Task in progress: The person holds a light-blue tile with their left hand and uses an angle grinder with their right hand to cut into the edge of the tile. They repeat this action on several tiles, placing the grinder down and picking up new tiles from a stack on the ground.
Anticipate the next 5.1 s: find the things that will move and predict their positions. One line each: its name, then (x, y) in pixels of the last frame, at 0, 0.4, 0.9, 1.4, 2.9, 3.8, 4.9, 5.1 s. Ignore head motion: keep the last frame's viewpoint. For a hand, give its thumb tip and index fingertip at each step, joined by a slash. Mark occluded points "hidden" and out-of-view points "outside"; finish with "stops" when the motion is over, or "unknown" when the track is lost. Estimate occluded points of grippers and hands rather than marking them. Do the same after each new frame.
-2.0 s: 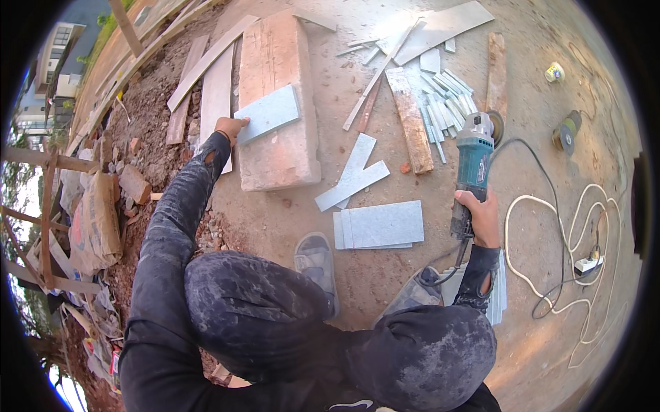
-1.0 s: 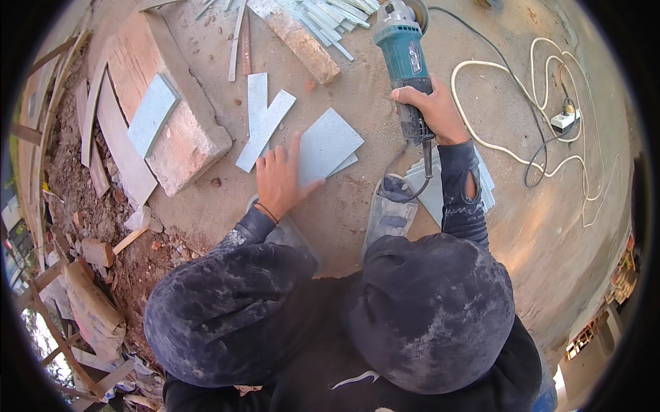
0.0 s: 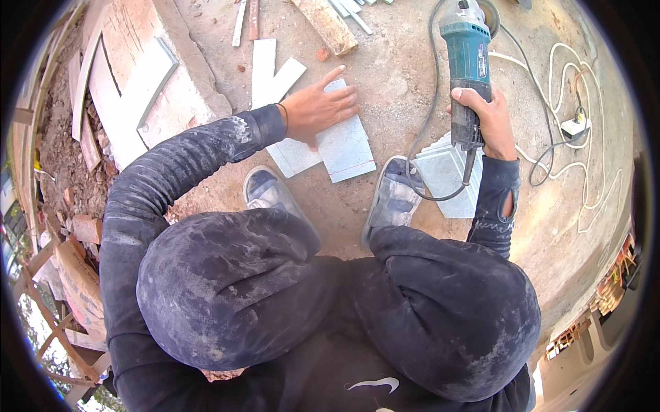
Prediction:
teal angle grinder: (468, 64) (470, 58) (481, 54) (465, 48) outside stops
light-blue rectangular tile: (341, 134) (339, 129) (326, 3) outside (281, 3) stops
left hand: (312, 141)/(362, 113) (307, 138)/(348, 101) (309, 39)/outside (303, 20)/outside (271, 3)/(256, 14) stops
right hand: (458, 91)/(460, 87) (457, 88)/(460, 84) (467, 85)/(471, 80) (457, 88)/(457, 72) (316, 13)/outside stops

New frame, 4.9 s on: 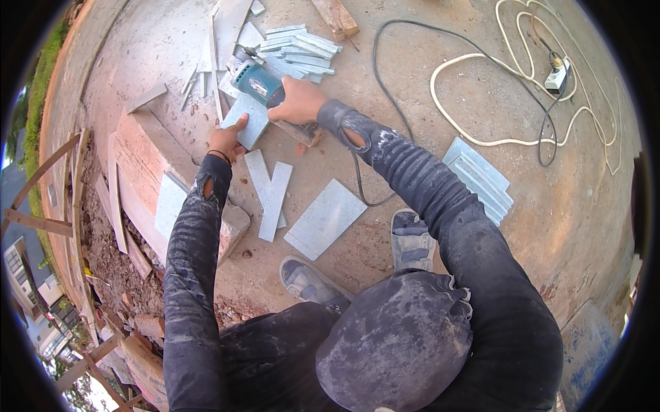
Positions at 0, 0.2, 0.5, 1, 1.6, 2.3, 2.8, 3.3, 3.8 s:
teal angle grinder: (262, 87) (262, 86) (264, 87) (267, 90) (277, 97) (290, 105) (295, 112) (305, 118) (311, 121)
right hand: (273, 114)/(290, 89) (274, 114)/(291, 89) (275, 116)/(292, 90) (279, 119)/(295, 94) (290, 126)/(302, 102) (304, 142)/(312, 115) (308, 148)/(317, 114) (319, 149)/(325, 117) (328, 153)/(330, 123)

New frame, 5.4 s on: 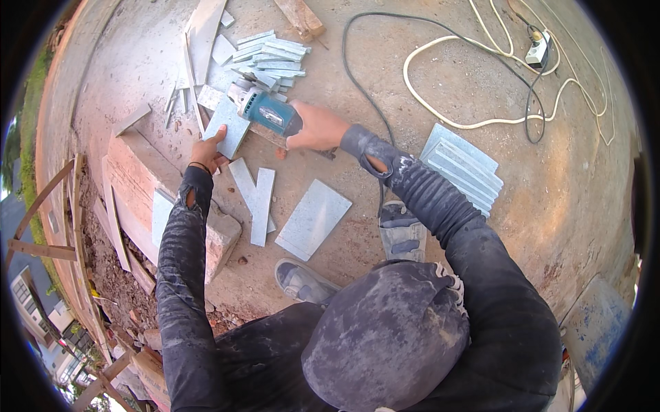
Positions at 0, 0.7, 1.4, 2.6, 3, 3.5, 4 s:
teal angle grinder: (272, 113) (255, 105) (241, 98) stops
right hand: (290, 141)/(298, 117) (274, 131)/(283, 110) (258, 126)/(270, 101) stops

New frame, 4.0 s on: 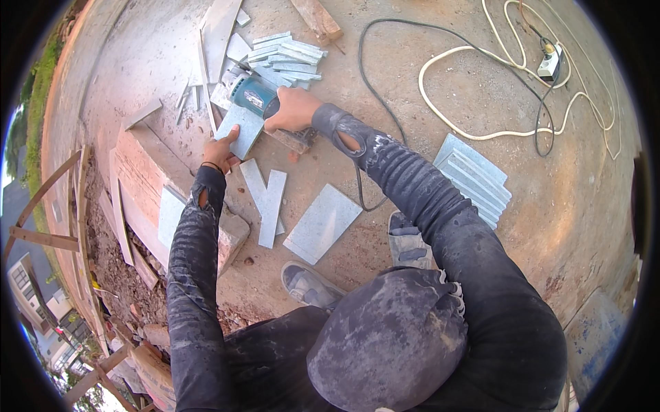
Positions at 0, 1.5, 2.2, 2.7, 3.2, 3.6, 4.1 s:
teal angle grinder: (256, 98) (262, 101) (265, 103) (266, 105) (268, 106) stops
right hand: (272, 128)/(287, 103) (277, 132)/(290, 107) (282, 134)/(294, 108) (283, 136)/(295, 110) (285, 137)/(296, 111) stops

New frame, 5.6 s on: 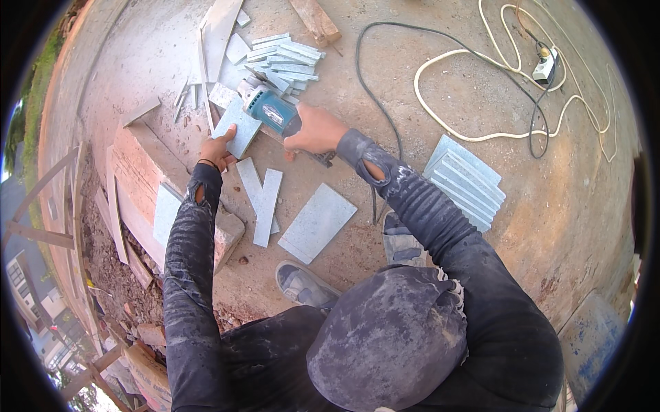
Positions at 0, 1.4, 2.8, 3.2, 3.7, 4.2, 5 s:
teal angle grinder: (275, 113) (287, 122) (261, 105) (248, 97) (249, 96) (252, 101) (259, 104)
right hand: (290, 144)/(303, 119) (300, 155)/(314, 125) (275, 138)/(289, 116) (259, 128)/(272, 112) (260, 128)/(275, 107) (266, 133)/(282, 109) (273, 136)/(288, 113)

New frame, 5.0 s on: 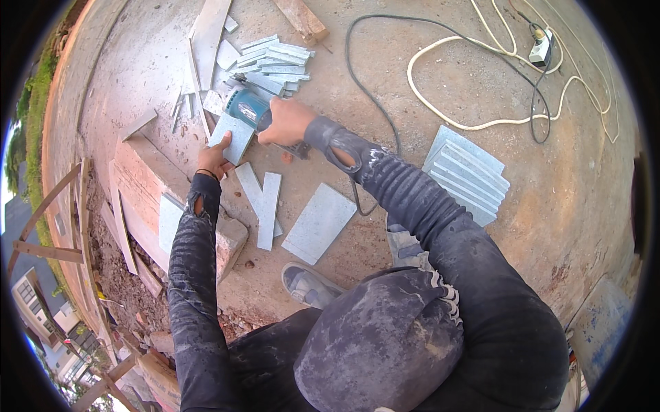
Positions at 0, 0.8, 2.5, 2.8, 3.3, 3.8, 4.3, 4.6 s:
teal angle grinder: (252, 109) (263, 115) (284, 121) (299, 110) (361, 64) (394, 61) (387, 75) (412, 78)
left hand: (230, 132)/(225, 141) (231, 131)/(225, 140) (226, 126)/(223, 136) (271, 152)/(250, 133) (399, 178)/(372, 129) (245, 136)/(228, 114) (246, 142)/(224, 120) (244, 165)/(202, 145)
right hand: (267, 140)/(281, 115) (278, 144)/(291, 119) (291, 154)/(309, 130) (310, 152)/(323, 122) (364, 113)/(382, 86) (390, 110)/(398, 82) (387, 123)/(396, 99) (408, 115)/(413, 110)

